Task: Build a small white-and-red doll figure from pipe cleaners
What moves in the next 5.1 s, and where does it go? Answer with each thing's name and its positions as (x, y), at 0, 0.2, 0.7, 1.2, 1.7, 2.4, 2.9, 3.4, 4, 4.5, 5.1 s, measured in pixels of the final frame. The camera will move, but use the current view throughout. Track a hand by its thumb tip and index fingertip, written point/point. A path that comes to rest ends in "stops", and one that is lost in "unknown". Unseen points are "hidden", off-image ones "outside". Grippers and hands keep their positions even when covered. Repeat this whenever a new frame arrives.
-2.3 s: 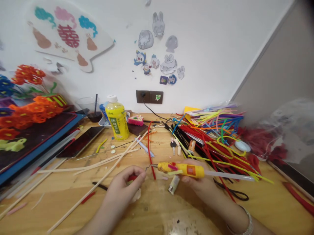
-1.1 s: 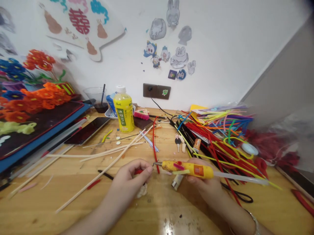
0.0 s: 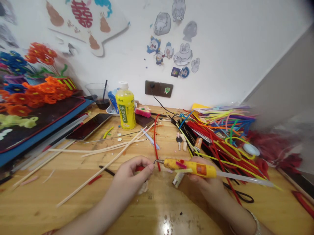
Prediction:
yellow hot glue gun: (191, 168) (193, 167) (194, 167) (195, 167) (185, 157) stops
white doll head with red hat: (142, 180) (142, 180) (142, 180) (141, 180) (143, 185) (160, 196) (164, 195) (161, 182) (165, 182) stops
tiny dark pipe cleaner piece: (155, 162) (155, 161) (154, 161) (153, 161) (156, 165) (172, 173) (175, 167) (184, 170) hidden hidden hidden
left hand: (156, 165)/(152, 174) (157, 165)/(152, 173) (156, 164)/(151, 172) (157, 164)/(151, 173) (159, 167)/(155, 176) (179, 175)/(169, 185) (177, 172)/(171, 181) (167, 194)/(167, 167) (167, 196)/(172, 170) (167, 196)/(174, 171) (169, 198)/(173, 172)
right hand: (189, 176)/(186, 172) (190, 176)/(186, 171) (191, 176)/(186, 170) (191, 175)/(186, 168) (181, 160)/(183, 156) (173, 179)/(171, 174) (180, 170)/(176, 174) (189, 174)/(184, 176) (181, 183)/(175, 183) (181, 183)/(173, 182) (178, 184)/(174, 181)

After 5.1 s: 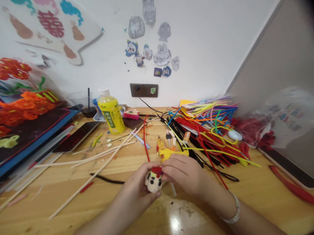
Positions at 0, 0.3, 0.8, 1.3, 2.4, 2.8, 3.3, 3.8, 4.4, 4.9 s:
left hand: (159, 192)/(161, 168) (159, 192)/(159, 166) (149, 169)/(157, 164) (155, 170)/(159, 169) (157, 181)/(159, 166) (158, 182)/(161, 168) (159, 183)/(164, 170) (162, 185)/(168, 173) (161, 183)/(168, 173) (156, 173)/(163, 175)
right hand: (163, 177)/(160, 175) (164, 175)/(161, 176) (164, 172)/(161, 170) (161, 174)/(159, 174) (163, 173)/(162, 171) (160, 171)/(162, 174) (163, 175)/(165, 178) (162, 178)/(167, 181) (161, 178)/(165, 176) (159, 179)/(162, 176)

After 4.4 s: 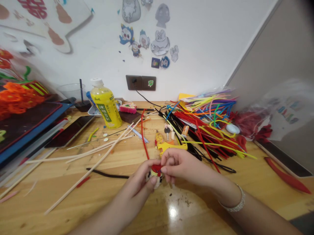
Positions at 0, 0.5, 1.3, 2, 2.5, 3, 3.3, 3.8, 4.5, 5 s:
white doll head with red hat: (156, 176) (155, 178) (154, 175) (152, 169) (129, 146) (143, 152) (155, 162) (154, 166) (155, 164) (157, 164)
left hand: (160, 176)/(166, 166) (154, 167)/(161, 169) (161, 177)/(162, 164) (156, 176)/(156, 158) (137, 151)/(132, 139) (150, 159)/(146, 143) (160, 171)/(155, 153) (161, 175)/(156, 157) (158, 171)/(154, 156) (161, 172)/(156, 156)
right hand: (159, 172)/(164, 169) (157, 172)/(161, 170) (158, 171)/(162, 169) (162, 163)/(163, 163) (177, 147)/(173, 148) (164, 149)/(161, 146) (159, 155)/(156, 153) (158, 159)/(155, 154) (162, 155)/(154, 151) (159, 159)/(155, 152)

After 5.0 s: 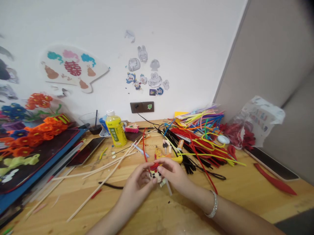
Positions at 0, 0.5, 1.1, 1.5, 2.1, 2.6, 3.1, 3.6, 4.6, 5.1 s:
white doll head with red hat: (156, 173) (156, 176) (156, 178) (155, 178) (155, 178) (155, 179) (155, 179) (155, 181) (155, 182) (154, 179)
left hand: (158, 178)/(155, 166) (153, 170)/(154, 169) (154, 171)/(154, 169) (153, 170)/(154, 168) (154, 172)/(159, 174) (155, 173)/(160, 178) (156, 174)/(160, 179) (156, 176)/(160, 181) (156, 177)/(161, 184) (154, 175)/(159, 177)
right hand: (157, 168)/(154, 163) (157, 171)/(153, 167) (157, 172)/(154, 168) (157, 172)/(154, 169) (157, 174)/(155, 170) (157, 176)/(154, 170) (157, 177)/(155, 171) (158, 178)/(155, 173) (157, 180)/(154, 174) (155, 177)/(153, 169)

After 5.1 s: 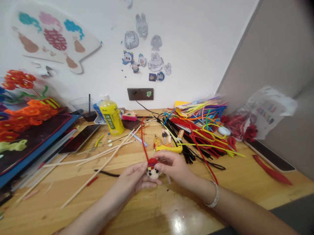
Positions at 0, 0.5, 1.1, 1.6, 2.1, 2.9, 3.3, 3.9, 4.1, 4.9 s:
yellow hot glue gun: (162, 147) (162, 147) (162, 147) (162, 147) (162, 147) (162, 147) (161, 149) (173, 138) (178, 132) (171, 146)
white doll head with red hat: (153, 169) (152, 170) (152, 172) (152, 163) (153, 165) (152, 166) (148, 164) (143, 157) stops
left hand: (153, 164)/(158, 167) (152, 165)/(158, 168) (153, 167)/(158, 172) (154, 166)/(157, 162) (160, 171)/(162, 164) (155, 165)/(153, 159) (148, 162)/(151, 158) (143, 156)/(146, 152) stops
right hand: (154, 167)/(151, 159) (155, 164)/(150, 160) (155, 165)/(151, 163) (157, 155)/(150, 153) (154, 159)/(150, 155) (154, 163)/(148, 159) (172, 154)/(163, 145) (173, 142)/(170, 137) (174, 137)/(171, 136) (172, 149)/(171, 155)

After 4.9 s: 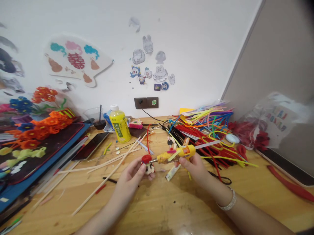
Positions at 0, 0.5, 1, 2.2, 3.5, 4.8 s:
yellow hot glue gun: (177, 154) (176, 155) (176, 155) (176, 160) (172, 154) (174, 153)
white doll head with red hat: (148, 164) (148, 165) (148, 165) (147, 164) (151, 168) (156, 171)
left hand: (149, 164)/(151, 160) (150, 164)/(151, 161) (151, 166)/(149, 160) (150, 165)/(149, 160) (153, 168)/(152, 163) (158, 175)/(159, 170)
right hand: (179, 158)/(177, 163) (177, 159)/(176, 165) (176, 159)/(177, 164) (176, 167)/(172, 162) (177, 157)/(171, 151) (160, 175)/(156, 165)

